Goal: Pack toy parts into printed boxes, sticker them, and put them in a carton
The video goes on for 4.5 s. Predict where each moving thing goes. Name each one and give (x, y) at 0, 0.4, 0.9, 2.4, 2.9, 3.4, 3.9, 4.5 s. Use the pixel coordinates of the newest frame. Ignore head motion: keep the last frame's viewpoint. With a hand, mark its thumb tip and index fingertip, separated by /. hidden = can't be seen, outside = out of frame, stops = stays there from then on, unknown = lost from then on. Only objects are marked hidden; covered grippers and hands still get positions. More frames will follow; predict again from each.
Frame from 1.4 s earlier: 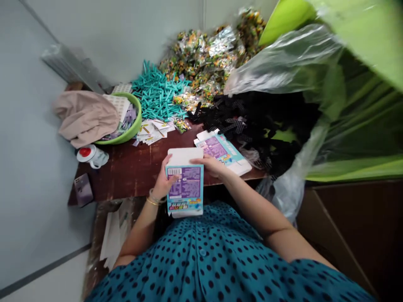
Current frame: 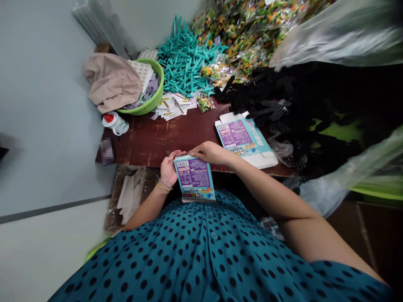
printed toy box: (195, 179) (191, 180) (189, 171) (190, 152) (190, 152) (190, 152) (190, 152) (191, 147)
smartphone: (106, 150) (106, 150) (106, 150) (130, 163) (149, 158) (154, 160) (104, 153) (104, 150)
left hand: (175, 155)/(180, 152) (175, 159)/(177, 161) (165, 151)/(172, 154) (112, 166)/(133, 153) (132, 160)/(154, 149) (136, 161)/(158, 152) (117, 142)/(121, 147) (190, 162)/(182, 145)
right hand: (191, 154)/(186, 157) (188, 161)/(183, 155) (190, 158)/(192, 141) (206, 149)/(206, 141) (215, 154)/(214, 146) (213, 156)/(212, 149) (218, 155)/(218, 149) (212, 148)/(217, 145)

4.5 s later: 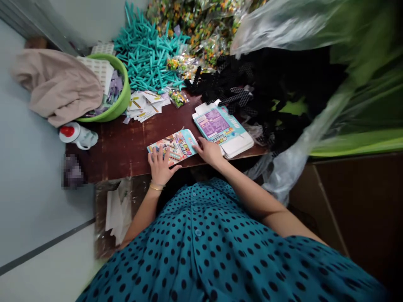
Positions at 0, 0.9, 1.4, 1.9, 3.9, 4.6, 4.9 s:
printed toy box: (173, 148) (132, 158) (112, 149) (123, 149) (143, 146) stops
white sticker sheets: (99, 74) (99, 74) (99, 74) (99, 74) (83, 81) (83, 82) (85, 83)
left hand: (176, 163)/(164, 147) (136, 162)/(136, 154) (100, 151)/(109, 153) (104, 152)/(117, 153) (84, 100)/(84, 96) (78, 106)/(74, 101) (81, 103)/(74, 99)
right hand: (195, 144)/(198, 139) (170, 130)/(168, 131) (135, 112)/(128, 114) (126, 156)/(120, 158) (126, 89)/(128, 82) unknown

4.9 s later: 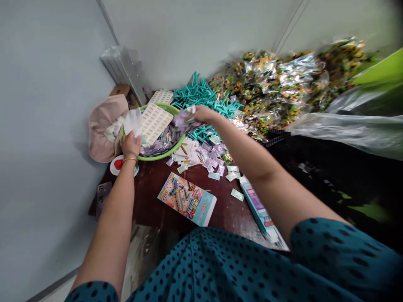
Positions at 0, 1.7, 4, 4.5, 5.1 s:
printed toy box: (186, 200) (186, 200) (192, 202) (187, 205) (153, 229)
handful of purple and green sachets: (186, 120) (209, 126) stops
left hand: (138, 137)/(133, 132) (164, 160)/(158, 150) (180, 184)/(174, 169) (192, 228)/(193, 212) (146, 240)/(146, 225)
right hand: (183, 119)/(186, 118) (212, 146)/(213, 135) (202, 152)/(200, 148) (206, 201)/(201, 197) (188, 148)/(191, 145)

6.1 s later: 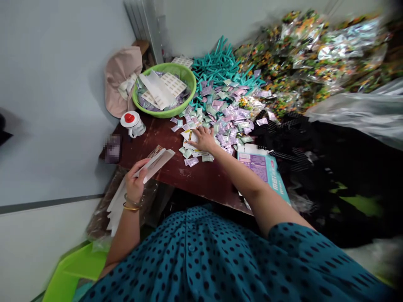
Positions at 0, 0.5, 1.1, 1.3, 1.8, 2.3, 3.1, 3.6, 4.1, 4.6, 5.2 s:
printed toy box: (155, 164) (155, 165) (156, 162) (158, 165) (164, 160) (160, 162) (169, 171) (165, 171) (161, 168) (165, 169) (158, 165)
stack of white instruction cards: (196, 140) (199, 144) (208, 147) stops
white instruction card: hidden hidden hidden hidden (211, 139) (206, 157) hidden hidden (161, 176) (175, 173) (193, 170)
left hand: (146, 167)/(149, 162) (146, 169)/(149, 163) (148, 166)/(150, 161) (150, 169)/(151, 164) (154, 165)/(156, 161) (147, 173)/(152, 166) (169, 185)/(172, 177) (159, 178)/(163, 174) (150, 175)/(155, 176) (167, 181)/(168, 177) (143, 171)/(149, 169)
right hand: (188, 139)/(193, 130) (189, 150)/(191, 139) (172, 145)/(172, 136) (184, 128)/(188, 122) (216, 138)/(213, 137) (203, 165)/(196, 162) (176, 190)/(172, 187) (170, 192)/(167, 175) (176, 189)/(172, 187) (166, 194)/(162, 180) (208, 174)/(200, 168)

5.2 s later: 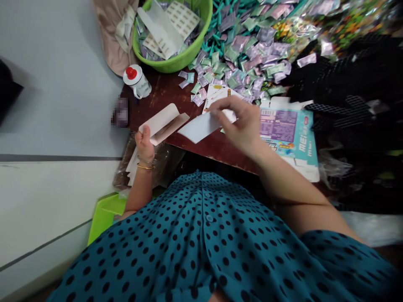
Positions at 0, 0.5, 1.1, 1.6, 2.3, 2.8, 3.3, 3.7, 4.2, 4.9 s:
printed toy box: (164, 125) (172, 128) (175, 128) (164, 123) (161, 117) stops
white instruction card: (200, 127) (280, 86) stops
small pale sachet: hidden (226, 131) (210, 148) hidden hidden hidden hidden hidden hidden hidden
black perforated toy plate: hidden hidden hidden hidden (213, 112) (264, 99) (268, 97) (226, 117) (204, 139) (224, 131)
clear bag of colourful bricks: hidden hidden hidden hidden hidden (293, 19) (203, 108) (213, 130) (210, 138) (221, 126)
left hand: (145, 124)/(153, 126) (156, 129)/(162, 130) (164, 130)/(170, 128) (168, 133)/(170, 126) (210, 125)/(214, 122) (216, 132)/(217, 133) (215, 107)/(212, 102) (212, 110)/(216, 117) (202, 130)/(211, 128) (223, 123)/(223, 119)
right hand: (211, 116)/(203, 114) (232, 125)/(237, 112) (209, 150)/(202, 148) (300, 111)/(332, 92) (221, 118)/(220, 112) (307, 21)/(321, 8) (240, 117)/(243, 107) (241, 128)/(236, 119) (273, 45)/(266, 46) (257, 113)/(248, 116)

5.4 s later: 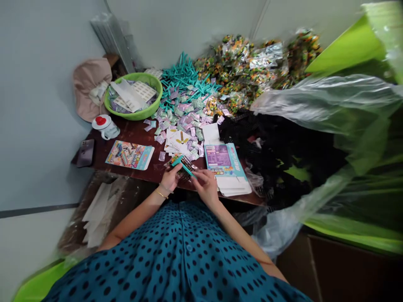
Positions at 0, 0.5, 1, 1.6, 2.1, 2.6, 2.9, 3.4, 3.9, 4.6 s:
printed toy box: (130, 155) (130, 155) (130, 155) (130, 155) (122, 150) (116, 156) (134, 156) (145, 154) (146, 158) (152, 154)
black perforated toy plate: (183, 164) (173, 163) (168, 166) (177, 165) (185, 160) (174, 169) (149, 163) (162, 156) (160, 162) (152, 160)
clear bag of colourful bricks: (178, 164) (172, 161) (165, 165) (169, 163) (179, 161) (168, 169) (148, 157) (159, 156) (158, 159) (157, 163)
teal toy hammer: (183, 165) (188, 160) (188, 157) (167, 165) (176, 162) (165, 171) (153, 156) (166, 144) (164, 146) (194, 136)
left hand: (182, 164)/(180, 159) (177, 164)/(173, 156) (169, 164)/(168, 159) (171, 161)/(170, 156) (134, 157)/(132, 151) (102, 160)/(108, 159) (122, 159)/(129, 160) (149, 157)/(150, 152) (150, 160)/(152, 156) (134, 149)/(141, 151)
right hand: (193, 176)/(193, 170) (192, 166)/(193, 159) (188, 162)/(186, 158) (173, 171)/(176, 157) (183, 168)/(185, 156) (172, 175)/(171, 160) (158, 162)/(156, 153) (173, 153)/(166, 145) (167, 151)/(165, 152) (188, 144)/(181, 141)

